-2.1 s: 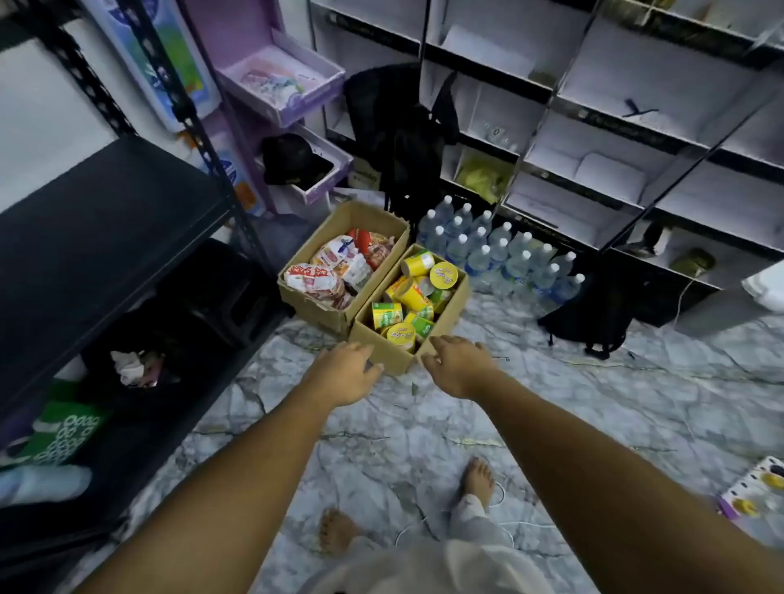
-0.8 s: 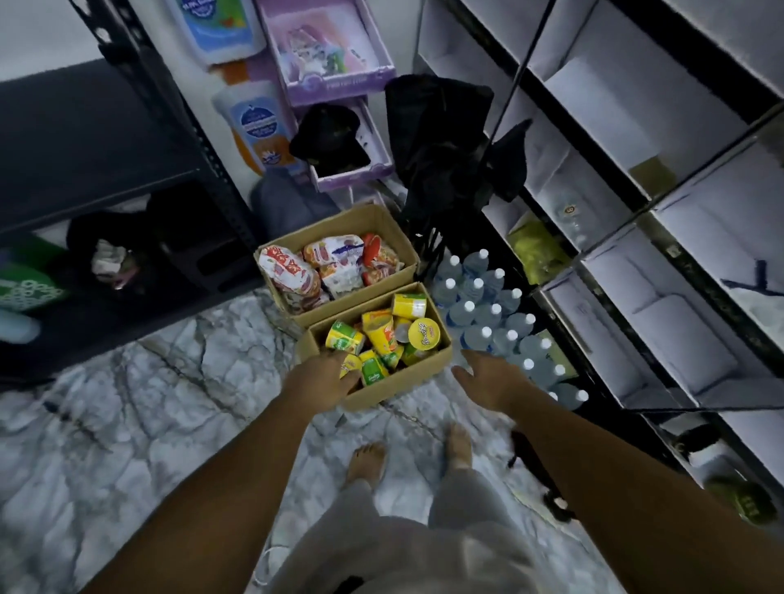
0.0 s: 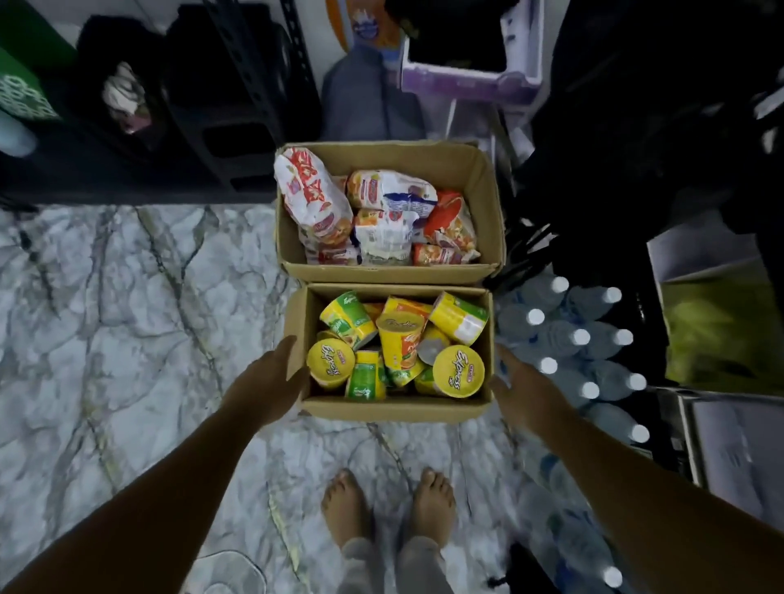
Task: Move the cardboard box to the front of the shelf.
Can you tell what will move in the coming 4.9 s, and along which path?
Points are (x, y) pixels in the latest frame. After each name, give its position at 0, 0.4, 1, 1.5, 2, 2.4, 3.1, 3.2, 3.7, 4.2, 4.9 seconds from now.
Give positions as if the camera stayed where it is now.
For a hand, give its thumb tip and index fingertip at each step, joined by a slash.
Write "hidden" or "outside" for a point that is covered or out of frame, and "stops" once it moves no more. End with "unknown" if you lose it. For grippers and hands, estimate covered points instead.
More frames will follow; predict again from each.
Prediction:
cardboard box of cup noodles: (392, 352) (396, 350) (396, 348) (393, 354) (382, 388) (357, 461) (346, 559) (341, 555) (259, 593) outside outside
left hand: (307, 367)/(289, 336) (312, 347)/(299, 318) (313, 341)/(298, 311) (305, 350)/(294, 318) (258, 388)/(240, 345) (136, 482)/(98, 413) outside outside outside unknown
right hand: (488, 375)/(497, 341) (487, 358)/(496, 325) (476, 353)/(495, 319) (479, 364)/(500, 329) (489, 405)/(517, 358) (542, 485)/(582, 414) outside outside (513, 436)/(496, 291) (47, 588)/outside outside

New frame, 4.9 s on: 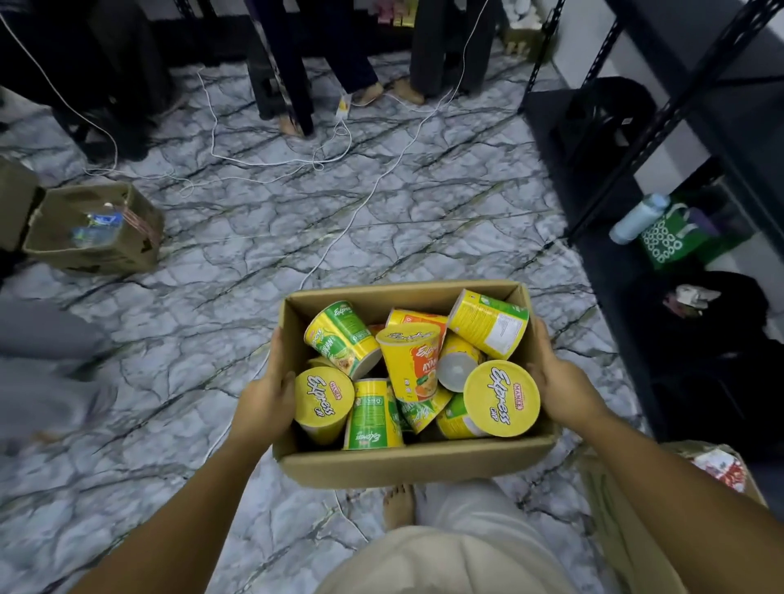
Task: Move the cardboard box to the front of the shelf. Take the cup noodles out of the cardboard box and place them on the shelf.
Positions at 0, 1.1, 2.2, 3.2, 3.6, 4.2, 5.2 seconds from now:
cardboard box of cup noodles: (412, 383) (385, 165) (510, 200) (628, 247) (654, 268) (603, 305) (597, 319)
left hand: (287, 376)/(271, 327) (299, 143)/(294, 104) (500, 123)/(535, 96) (619, 166)/(660, 143) (630, 187)/(663, 168) (586, 244)/(601, 234) (581, 269)/(596, 261)
right hand: (528, 365)/(543, 314) (471, 172)/(489, 134) (544, 289)/(601, 290) (667, 343)/(736, 359) (697, 362)/(769, 372) (625, 358)/(650, 373) (615, 368)/(633, 375)

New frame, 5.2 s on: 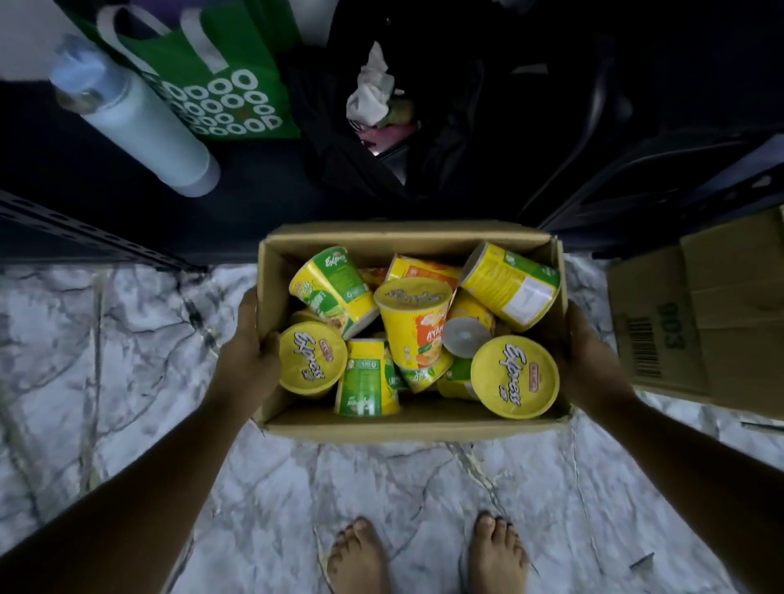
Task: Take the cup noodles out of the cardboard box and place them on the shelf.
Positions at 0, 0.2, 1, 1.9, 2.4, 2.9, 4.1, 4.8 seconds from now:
orange and yellow noodle cup: (414, 321) (414, 321) (414, 321) (410, 295) (363, 321) (359, 316) (381, 342) (380, 348)
orange and yellow noodle cup: (425, 269) (425, 269) (425, 269) (425, 269) (421, 282) (394, 276) (437, 376) (465, 383)
left hand: (272, 336)/(255, 289) (272, 324)/(254, 279) (308, 381)/(293, 353) (456, 314)/(416, 268) (384, 359)/(367, 324) (338, 340)/(323, 311) (394, 427)/(358, 372) (410, 435)/(370, 337)
right hand: (539, 336)/(554, 302) (540, 323)/(560, 288) (536, 383)/(547, 342) (478, 390)/(476, 328) (435, 302)/(433, 300) (400, 289)/(401, 285) (420, 430)/(419, 341) (446, 431)/(457, 367)

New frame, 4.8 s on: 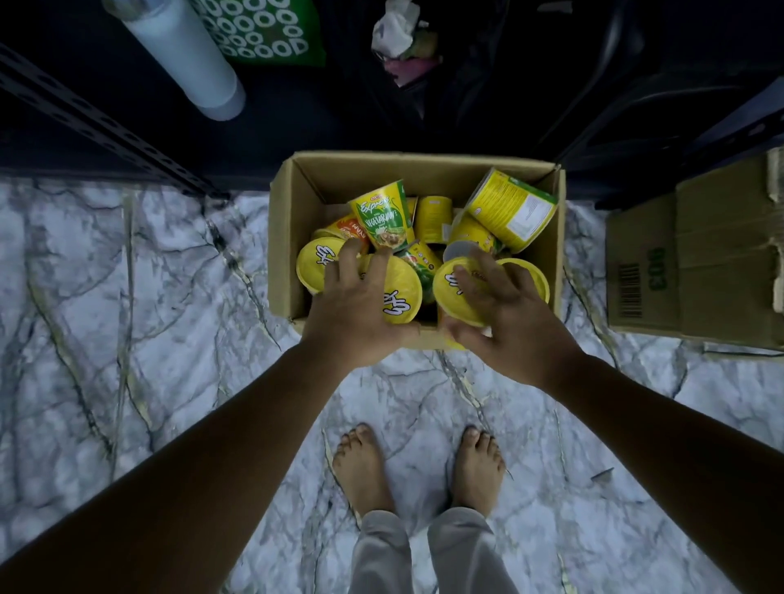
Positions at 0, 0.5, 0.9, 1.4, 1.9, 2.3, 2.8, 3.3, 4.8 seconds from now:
orange and yellow noodle cup: (386, 289) (388, 297) (387, 298) (220, 334) hidden hidden hidden hidden hidden
orange and yellow noodle cup: (467, 291) (468, 304) (470, 308) hidden hidden hidden hidden hidden hidden
left hand: (417, 328)/(388, 247) (416, 342)/(412, 263) (420, 340)/(408, 264) unknown
right hand: (448, 323)/(461, 278) (444, 343)/(438, 276) (444, 352)/(438, 283) unknown

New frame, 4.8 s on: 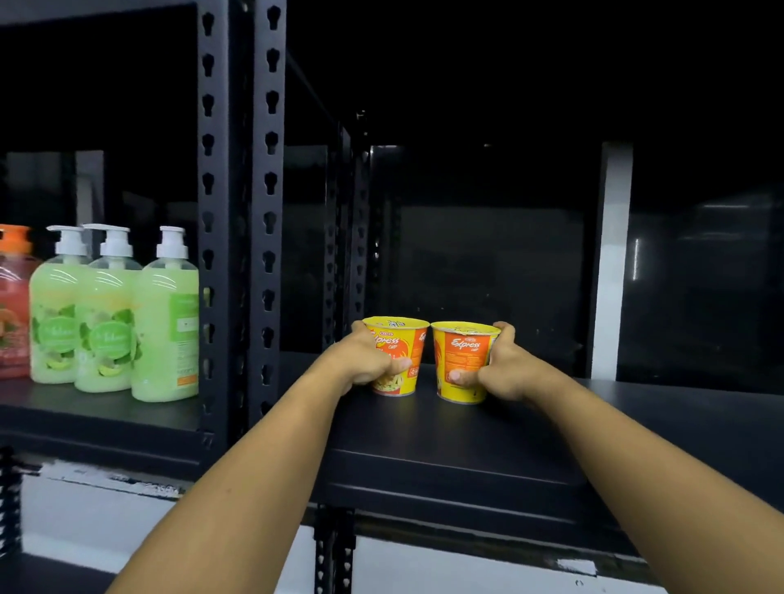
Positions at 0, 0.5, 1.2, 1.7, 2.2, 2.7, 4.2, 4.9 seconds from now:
left hand: (411, 362)/(365, 330) (405, 363)/(376, 332) (403, 360)/(377, 337) (403, 358)/(378, 336) (404, 358)/(378, 336) (404, 358)/(377, 338) (483, 474)/(460, 446) unknown
right hand: (446, 379)/(492, 319) (446, 366)/(476, 339) (452, 372)/(476, 347) (453, 371)/(479, 350) (454, 372)/(480, 350) (454, 372)/(479, 348) (525, 516)/(507, 444) unknown

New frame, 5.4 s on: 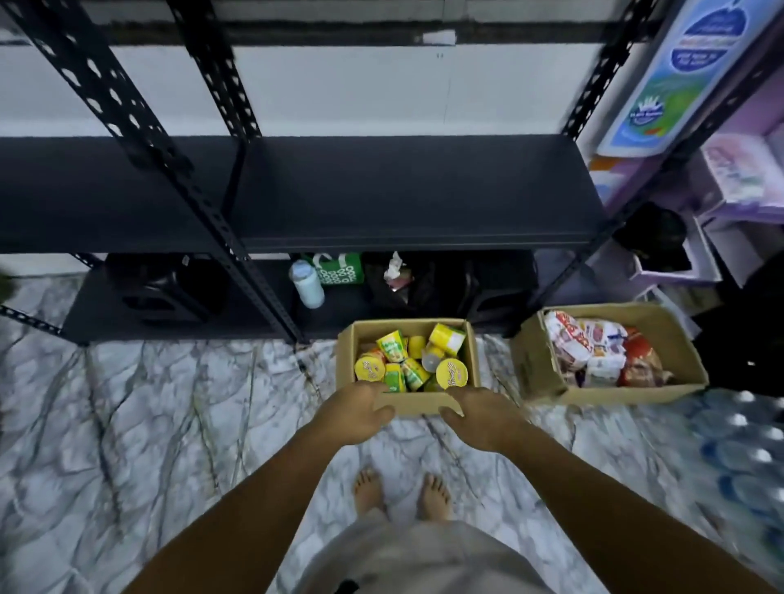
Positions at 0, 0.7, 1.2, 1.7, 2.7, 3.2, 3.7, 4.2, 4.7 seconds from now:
green and yellow noodle cup: (392, 347) (392, 347) (392, 347) (390, 345) (404, 377) (420, 387) stops
orange and yellow noodle cup: (372, 353) (372, 353) (372, 353) (376, 356) hidden hidden (378, 353) (384, 341) (377, 357)
orange and yellow noodle cup: hidden hidden hidden hidden (392, 342) (392, 343) (391, 344) (407, 334) (411, 350)
left hand: (393, 407)/(386, 385) (387, 384)/(378, 372) (380, 359)/(370, 350) (374, 355)/(373, 349) unknown
right hand: (441, 407)/(450, 393) (434, 392)/(445, 382) (415, 365)/(421, 355) (386, 350)/(393, 332) (399, 344)/(398, 346) unknown

